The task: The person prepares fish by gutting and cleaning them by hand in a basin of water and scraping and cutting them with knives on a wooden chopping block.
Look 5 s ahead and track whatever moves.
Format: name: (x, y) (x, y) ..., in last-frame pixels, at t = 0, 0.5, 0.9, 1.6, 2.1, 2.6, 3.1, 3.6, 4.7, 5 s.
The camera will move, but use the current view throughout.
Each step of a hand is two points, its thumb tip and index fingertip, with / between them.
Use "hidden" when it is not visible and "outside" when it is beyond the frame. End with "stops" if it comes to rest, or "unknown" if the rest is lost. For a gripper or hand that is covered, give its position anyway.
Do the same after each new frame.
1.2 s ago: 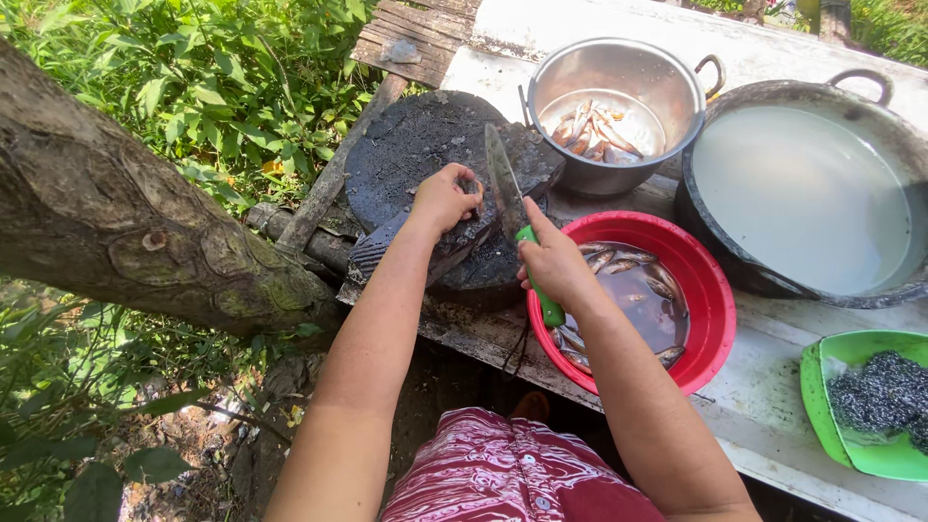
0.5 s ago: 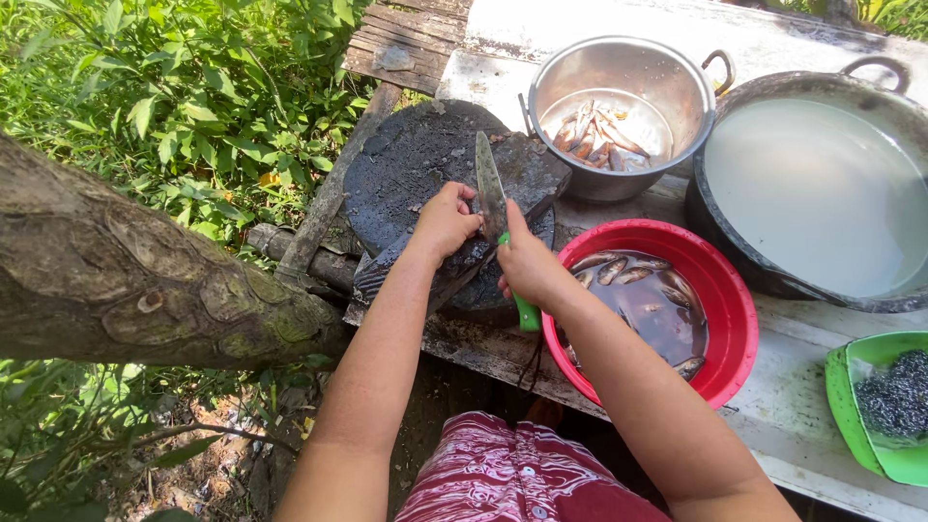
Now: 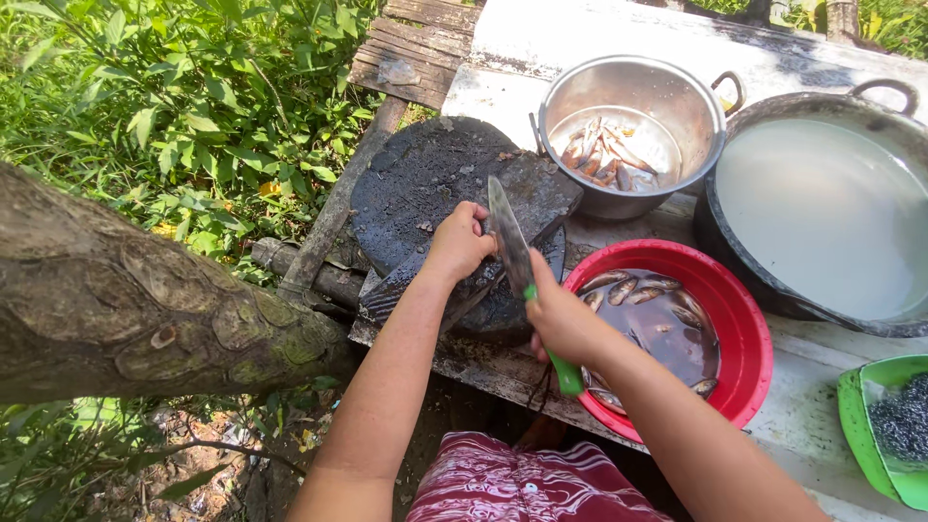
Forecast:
green-handled knife: (525, 281) (522, 294) (517, 226) (535, 186) (554, 185) stops
small fish: (487, 232) (485, 233) (487, 230) hidden hidden (619, 308) (624, 313) (627, 308) (636, 305) (639, 303)
left hand: (492, 244)/(480, 218) (491, 242)/(479, 218) (486, 241)/(476, 220) (509, 238)/(512, 204) (589, 283)/(598, 244) (609, 302)/(610, 296) (621, 300)/(621, 299) (629, 307)/(632, 293) (631, 317)/(642, 300) (631, 316)/(637, 303)
right hand: (533, 307)/(533, 252) (525, 306)/(526, 253) (545, 248)/(521, 199) (617, 246)/(613, 229) (675, 308)/(673, 285) (638, 330)/(631, 307) (633, 322)/(635, 313) (627, 312)/(634, 300) (641, 316)/(644, 284) (643, 308)/(643, 288)

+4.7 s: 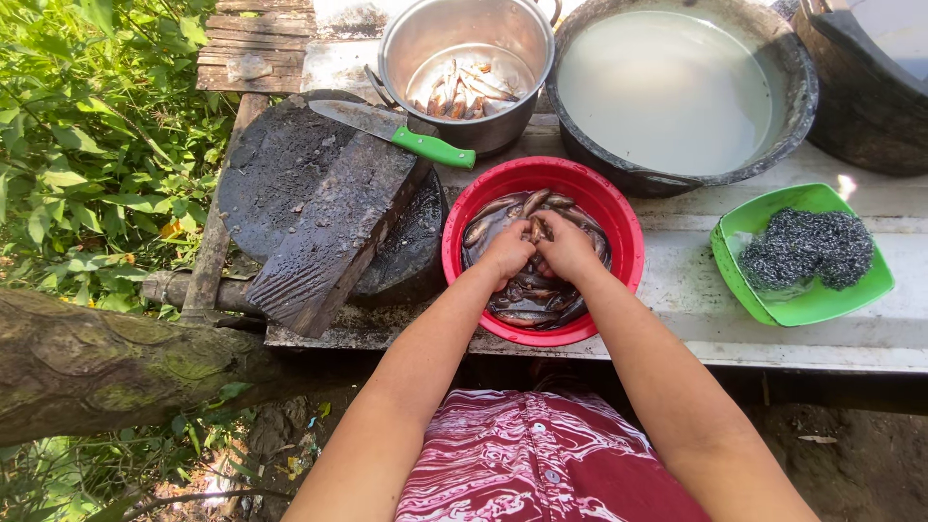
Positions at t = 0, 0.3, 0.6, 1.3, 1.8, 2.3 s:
right hand: (537, 244)/(534, 214) (537, 236)/(535, 217) (538, 234)/(536, 215) (549, 232)/(548, 233) (555, 220)/(554, 220) (555, 255)/(551, 231)

